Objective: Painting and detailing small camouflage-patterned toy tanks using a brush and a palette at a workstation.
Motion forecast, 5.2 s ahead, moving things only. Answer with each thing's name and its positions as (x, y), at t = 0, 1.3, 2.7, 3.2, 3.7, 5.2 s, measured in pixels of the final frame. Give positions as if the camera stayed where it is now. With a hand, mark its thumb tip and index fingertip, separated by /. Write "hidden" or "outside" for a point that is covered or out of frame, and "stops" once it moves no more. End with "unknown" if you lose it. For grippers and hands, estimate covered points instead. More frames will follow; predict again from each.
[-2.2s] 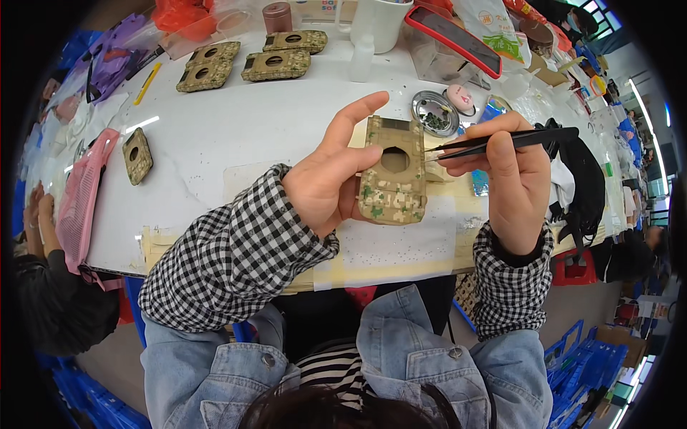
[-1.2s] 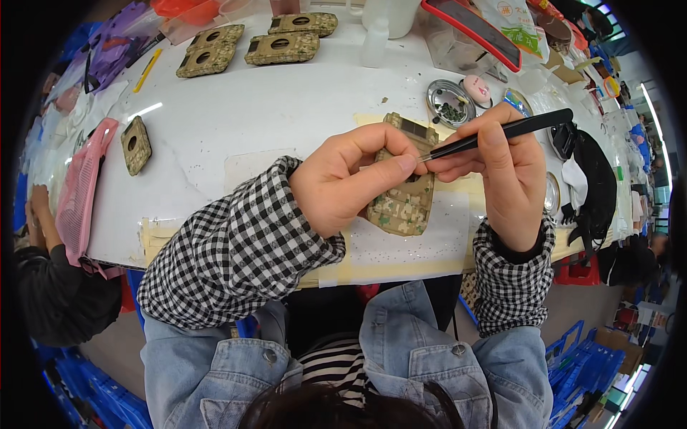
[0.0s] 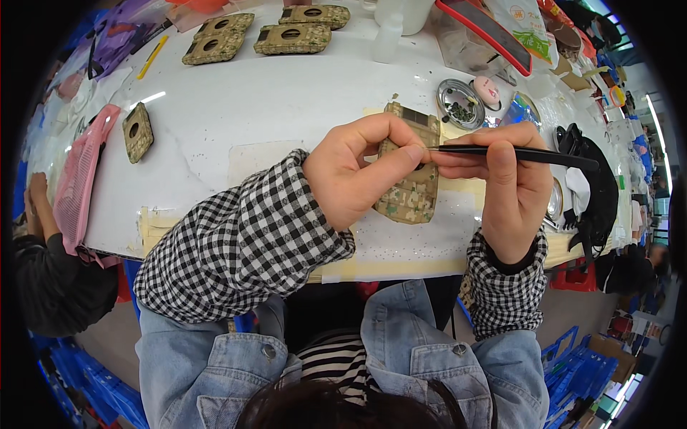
camouflage toy tank hull: (409, 172) (405, 162) stops
black tweezers: (513, 154) (527, 186) (511, 212) (512, 212) (518, 196) hidden
left hand: (414, 153)/(418, 159) (407, 137)/(422, 143) (408, 148)/(418, 135) (415, 165)/(419, 135) (414, 161)/(418, 135) (406, 130)/(421, 128)
right hand: (500, 141)/(480, 138) (515, 178)/(496, 166) (451, 211)/(464, 179) (451, 206)/(463, 178) (481, 192)/(479, 173) unknown

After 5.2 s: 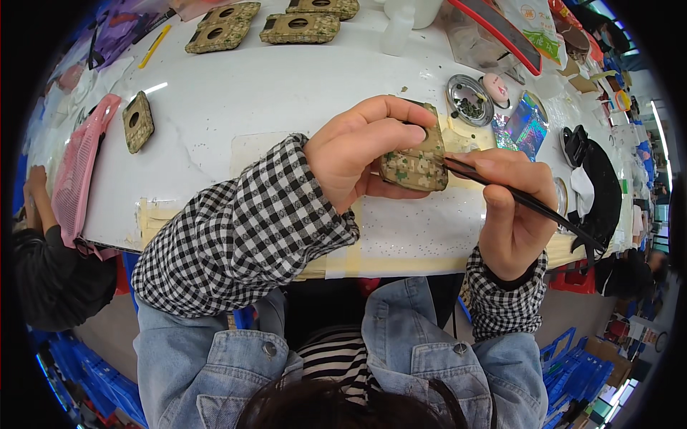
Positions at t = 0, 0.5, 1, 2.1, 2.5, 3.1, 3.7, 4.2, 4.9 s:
camouflage toy tank hull: (414, 150) (414, 151) hidden (426, 132) (420, 134) (408, 131) (397, 134) (407, 149) (408, 151)
black tweezers: hidden (521, 197) (519, 197) (512, 179) (506, 176) (539, 174) (514, 176) (524, 171) (519, 168)

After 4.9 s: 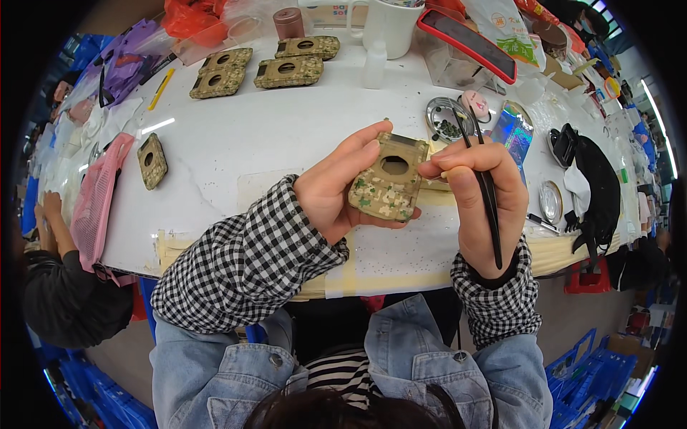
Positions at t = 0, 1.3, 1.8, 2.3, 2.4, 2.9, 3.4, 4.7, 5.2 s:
camouflage toy tank hull: (389, 178) (380, 164) (369, 139) (375, 136) (374, 137) (375, 140) (376, 140) (372, 154) (380, 168)
black tweezers: (484, 180) (513, 182) (499, 206) (440, 225) (439, 226) (435, 231) (435, 231) (509, 194) (489, 174)
left hand: (371, 136)/(393, 132) (359, 131)/(376, 119) (338, 114)/(349, 99) (344, 114)/(352, 101) (342, 113)/(352, 103) (343, 114)/(352, 106) (345, 114)/(353, 105) (346, 118)/(373, 114) (356, 122)/(394, 130)
right hand: (450, 171)/(449, 164) (488, 159)/(493, 154) (486, 218)/(498, 155) (411, 237)/(412, 230) (410, 237)/(412, 231) (405, 243)/(409, 242) (405, 244)/(411, 245) (504, 191)/(492, 183) (461, 171)/(452, 163)

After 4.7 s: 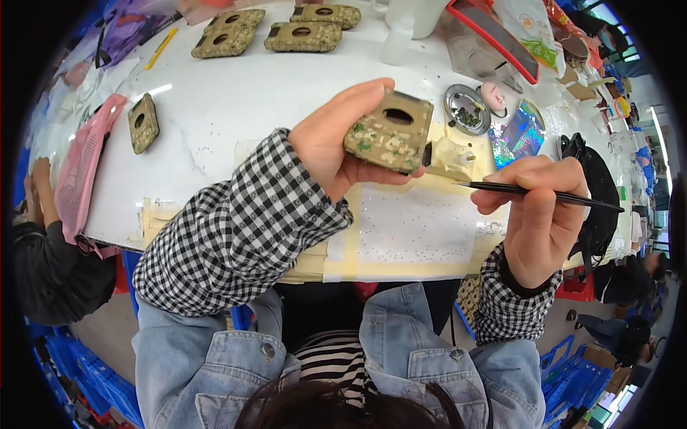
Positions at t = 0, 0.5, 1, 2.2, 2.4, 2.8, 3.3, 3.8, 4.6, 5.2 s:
camouflage toy tank hull: (391, 131) (397, 147) (396, 147) (389, 125) (392, 124) (401, 129) (347, 96) (196, 90) (192, 96) (204, 88)
black tweezers: (539, 194) (524, 171) (519, 170) (551, 179) (522, 174) (533, 182) (558, 194) (541, 193) (537, 191) (532, 184)
camouflage toy tank hull: (144, 123) (144, 123) (144, 123) (144, 123) (144, 123) (144, 123) (144, 123) (144, 123) (179, 136) (182, 121)
left hand: (370, 88)/(395, 90) (380, 94)/(416, 109) (379, 96)/(415, 110) (364, 68)/(394, 88) (364, 65)/(391, 87) (378, 81)/(387, 74) (329, 81)/(308, 61) (194, 83)/(169, 75) (169, 133)/(173, 112) (172, 114)/(196, 85)
right hand: (536, 191)/(522, 180) (497, 163)/(486, 153) (481, 169)/(476, 156) (541, 172)/(520, 143) (516, 178)/(494, 121) (519, 172)/(476, 149) (551, 167)/(525, 140) (529, 162)/(513, 151) (529, 157)/(511, 142) (522, 152)/(504, 136)

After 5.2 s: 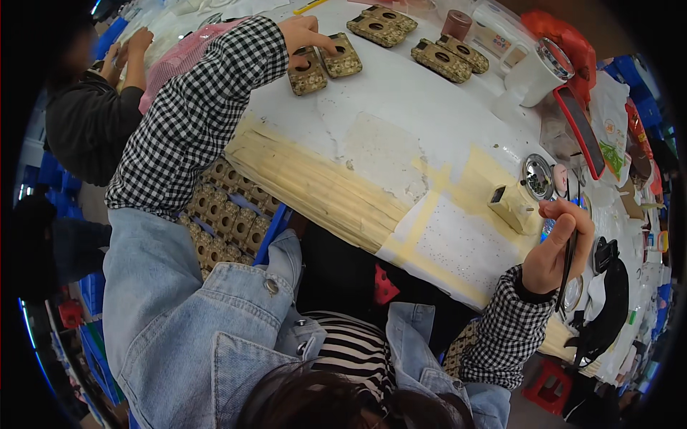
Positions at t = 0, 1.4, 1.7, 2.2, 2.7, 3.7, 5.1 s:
camouflage toy tank hull: (339, 56) (188, 117) (179, 181) hidden hidden hidden hidden
black tweezers: (570, 245) (572, 239) (590, 244) (572, 366) (565, 351) (559, 339) (577, 354)
camouflage toy tank hull: (306, 71) (184, 151) (183, 203) hidden hidden hidden hidden
left hand: (300, 61)/(333, 50) (180, 146)/(182, 125) (180, 195)/(176, 193) (218, 128)/(213, 132) (216, 122)/(213, 127) (258, 181)/(250, 168) (195, 150)/(194, 148)
right hand: (571, 216)/(562, 201) (574, 217)/(564, 202) (593, 221)/(578, 201) (589, 344)/(589, 317) (578, 321)/(572, 301) (569, 320)/(564, 302) (587, 335)/(584, 316)

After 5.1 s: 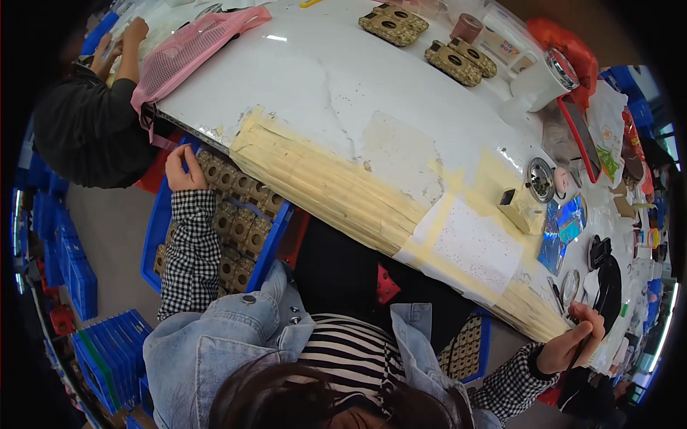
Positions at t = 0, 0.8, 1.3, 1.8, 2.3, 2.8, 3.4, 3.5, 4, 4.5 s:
black tweezers: (582, 343) (583, 330) (584, 270) (572, 264) (571, 265) (568, 263) (566, 262) (566, 263) (570, 262) (564, 248)
camouflage toy tank hull: (388, 29) (383, 30) (392, 38) (396, 44) (397, 44) (386, 14) (493, 113) (491, 127) (505, 157) (496, 151)
camouflage toy tank hull: (453, 64) (453, 64) (453, 64) (458, 69) (475, 82) stops
left hand: (194, 145)/(192, 142) (366, 35)/(368, 19) (380, 49)/(375, 18) (392, 57)/(382, 29) (394, 39)/(385, 24) (363, 1)/(369, 8) (482, 75)/(501, 97) (483, 91)/(499, 113) (501, 121)/(513, 142) (487, 116)/(505, 137)
right hand: (590, 325)/(586, 309) (589, 325)/(582, 303) (589, 252)/(580, 239) (571, 238)/(567, 240) (571, 237)/(567, 239) (566, 236)/(565, 238) (564, 238)/(564, 239) (563, 238)/(563, 241) (563, 235)/(568, 242) (553, 219)/(563, 214)

